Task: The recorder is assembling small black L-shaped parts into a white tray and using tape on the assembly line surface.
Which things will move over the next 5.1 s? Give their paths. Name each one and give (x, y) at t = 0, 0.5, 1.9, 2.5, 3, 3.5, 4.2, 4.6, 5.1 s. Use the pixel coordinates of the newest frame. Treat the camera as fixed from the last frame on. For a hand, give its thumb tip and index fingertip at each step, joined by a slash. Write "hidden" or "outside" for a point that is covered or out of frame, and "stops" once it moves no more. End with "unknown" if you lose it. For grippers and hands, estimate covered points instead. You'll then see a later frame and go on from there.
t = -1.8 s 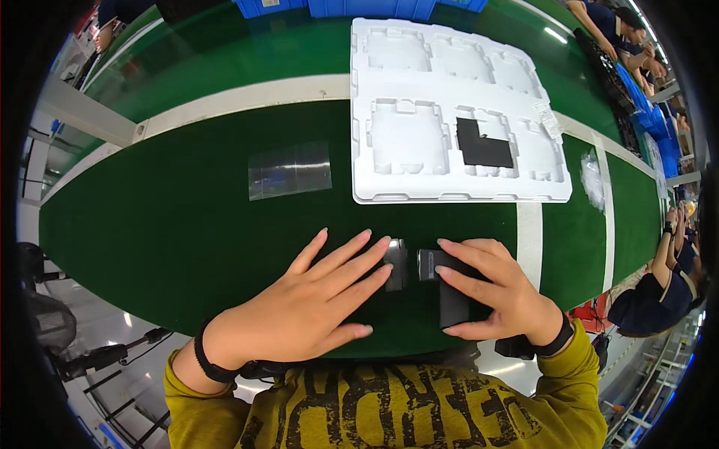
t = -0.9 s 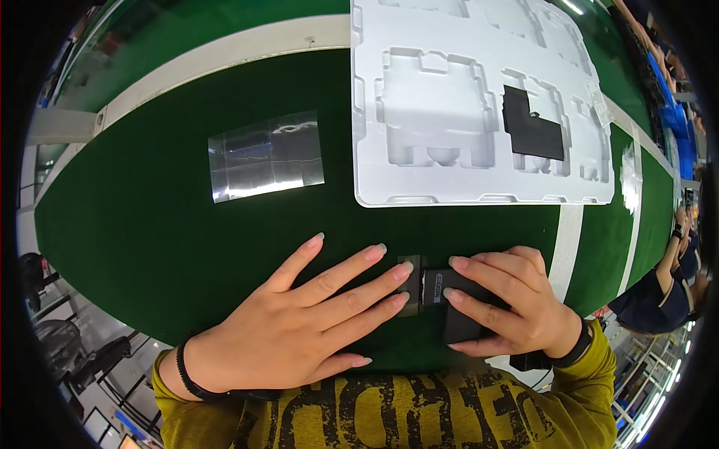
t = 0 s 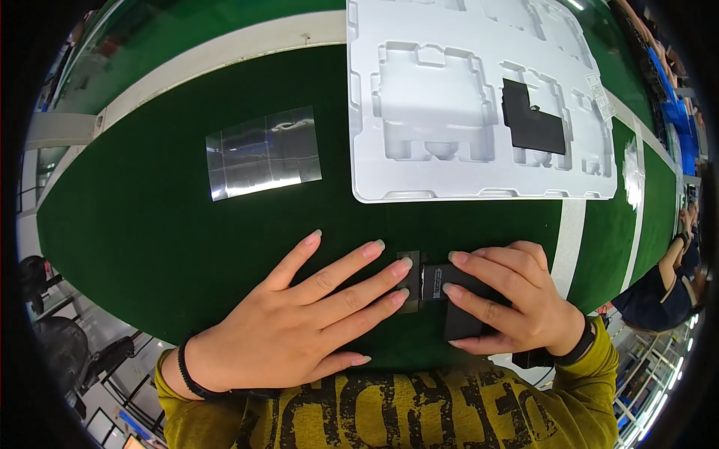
black L-shaped part: (463, 294) (466, 299) (513, 346) (479, 355) (456, 396) (457, 412) (449, 416) (445, 405) (449, 302)
small clear film strip: (409, 281) (410, 287) hidden (412, 332) stops
left hand: (364, 363)/(396, 299) (387, 336)/(405, 313) (496, 363)/(503, 335) (459, 373)/(477, 328) (459, 397)/(476, 363) (463, 396)/(485, 357) (462, 424)/(475, 356) (452, 396)/(480, 361) (442, 268)/(446, 256)
right hand: (468, 334)/(459, 290) (469, 345)/(461, 291) (599, 331)/(525, 327) (541, 373)/(553, 380) (526, 398)/(533, 404) (518, 396)/(532, 401) (515, 395)/(521, 407) (502, 386)/(508, 390) (546, 158)/(516, 161)

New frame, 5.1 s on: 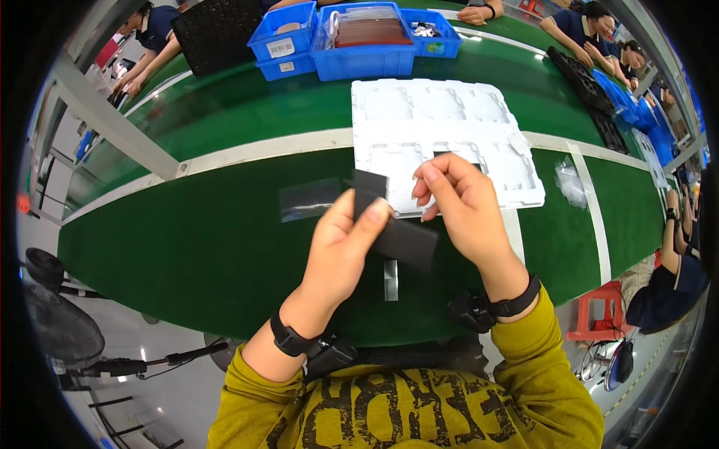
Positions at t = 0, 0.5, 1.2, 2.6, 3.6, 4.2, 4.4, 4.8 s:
black L-shaped part: (391, 227) (390, 201) (385, 208) (385, 227) (395, 222) (389, 220) (390, 222) (395, 225)
left hand: (379, 202)/(387, 210) (346, 211)/(338, 162) (373, 204)/(345, 151) (382, 252)/(406, 178) (383, 256)/(404, 180) (377, 258)/(383, 163) (395, 261)/(382, 161) (411, 274)/(385, 163)
right hand: (427, 172)/(419, 179) (435, 178)/(405, 209) (402, 208)/(398, 203) (420, 200)/(424, 191) (424, 210)/(424, 208) (413, 202)/(398, 213) (415, 202)/(402, 210) (416, 204)/(407, 211)

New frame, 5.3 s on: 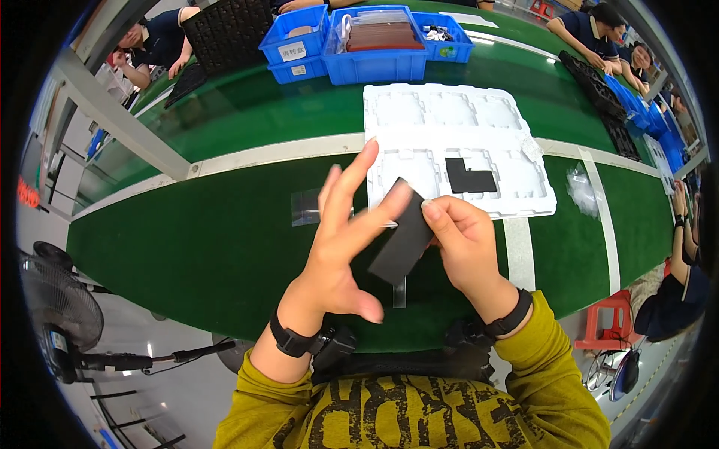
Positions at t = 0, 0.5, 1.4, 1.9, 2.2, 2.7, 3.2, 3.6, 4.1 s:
black L-shaped part: (404, 233) (399, 230) (387, 230) (386, 226) (387, 225) (442, 172) (405, 181) stops
left hand: (391, 322)/(401, 187) (385, 228)/(373, 188) (393, 232)/(403, 189) (388, 213)/(397, 198) (384, 201)/(389, 192) (404, 225)/(377, 173) (405, 228)/(395, 185) (360, 196)/(355, 171) (301, 179)/(302, 168)
right hand: (428, 205)/(414, 215) (451, 183)/(408, 205) (429, 213)/(418, 213) (423, 214)/(416, 213) (416, 216)/(414, 212) (460, 162)/(453, 171) (447, 159)/(465, 149) (437, 276)/(434, 249) (409, 277)/(415, 264)

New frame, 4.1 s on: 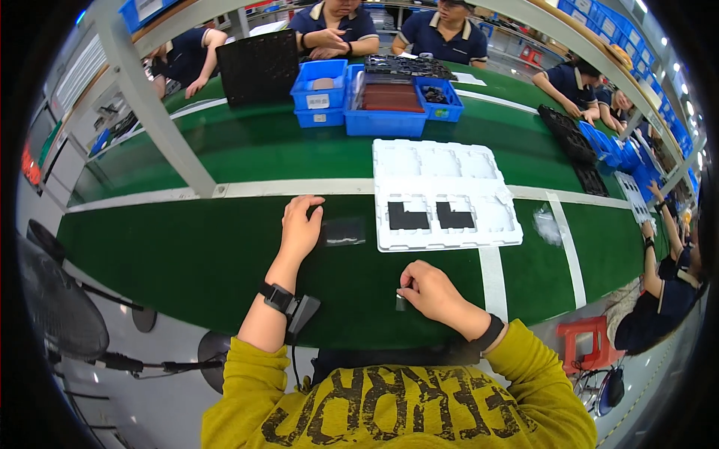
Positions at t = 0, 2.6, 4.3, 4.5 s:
white plastic tray: (443, 192) (572, 143) (569, 132) (569, 132)
clear plastic sheet: (343, 231) (343, 231) (544, 210) (588, 250)
left hand: (316, 211)/(317, 203) (303, 213)/(303, 204) (323, 234)/(321, 210) (325, 230)/(326, 217)
right hand: (403, 293)/(408, 283) (583, 162)/(577, 160) (554, 214)/(560, 211) (592, 258)/(591, 260)

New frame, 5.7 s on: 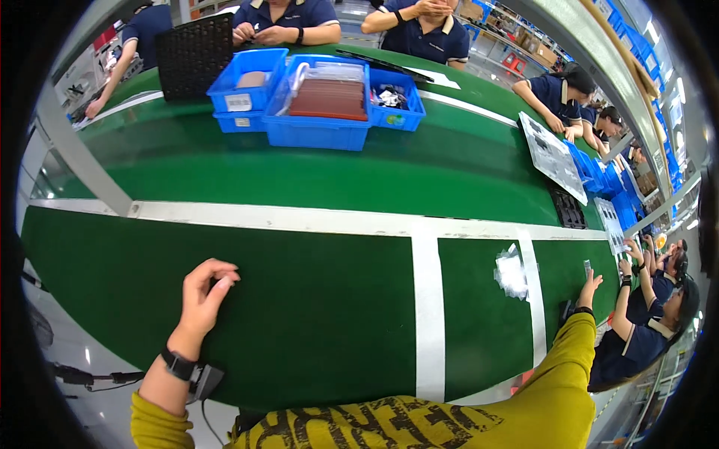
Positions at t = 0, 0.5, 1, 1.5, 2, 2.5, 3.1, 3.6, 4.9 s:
white tape roll: hidden outside outside outside outside hidden (311, 411) (331, 423) (299, 404)
left hand: (228, 280)/(233, 272) (232, 257)/(239, 258) (223, 253)/(229, 265) (222, 256)/(229, 265) (226, 258)/(232, 267) (224, 258)/(231, 264) (331, 430)/(318, 416) outside/(328, 436) (290, 424)/(316, 393)
right hand: (590, 267)/(599, 271) (539, 281)/(549, 285) (425, 264)/(422, 268) (428, 220)/(430, 207) (615, 8)/(621, 10) unknown

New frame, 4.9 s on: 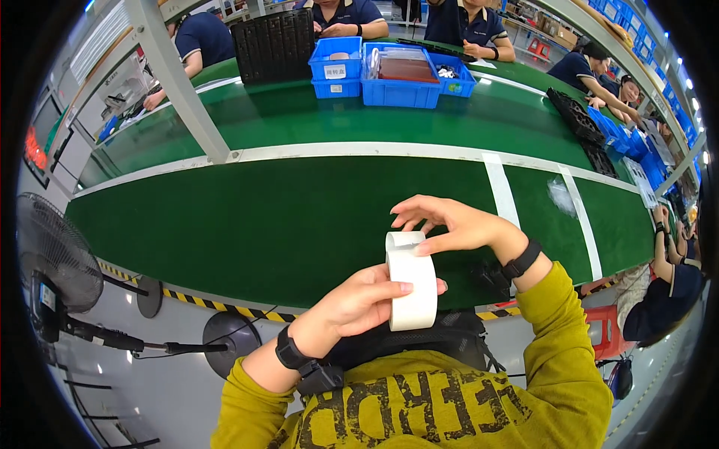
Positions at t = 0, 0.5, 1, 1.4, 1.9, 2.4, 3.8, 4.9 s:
white tape roll: (411, 285) (413, 282) (409, 267) (398, 204) (406, 197) (403, 197) (403, 213) (402, 230)
left hand: (412, 288)/(429, 267) (414, 286)/(427, 264) (411, 319)/(419, 295) (403, 209)/(408, 205) (412, 223)/(412, 210) (409, 219)/(416, 206) (405, 240)/(416, 222) (402, 259)/(413, 246)
right hand: (417, 241)/(396, 214) (408, 235)/(397, 219) (403, 203)/(406, 205) (392, 165)/(395, 164) (394, 158)/(400, 157) (394, 161)/(401, 157) (411, 180)/(386, 159) (430, 177)/(408, 134)

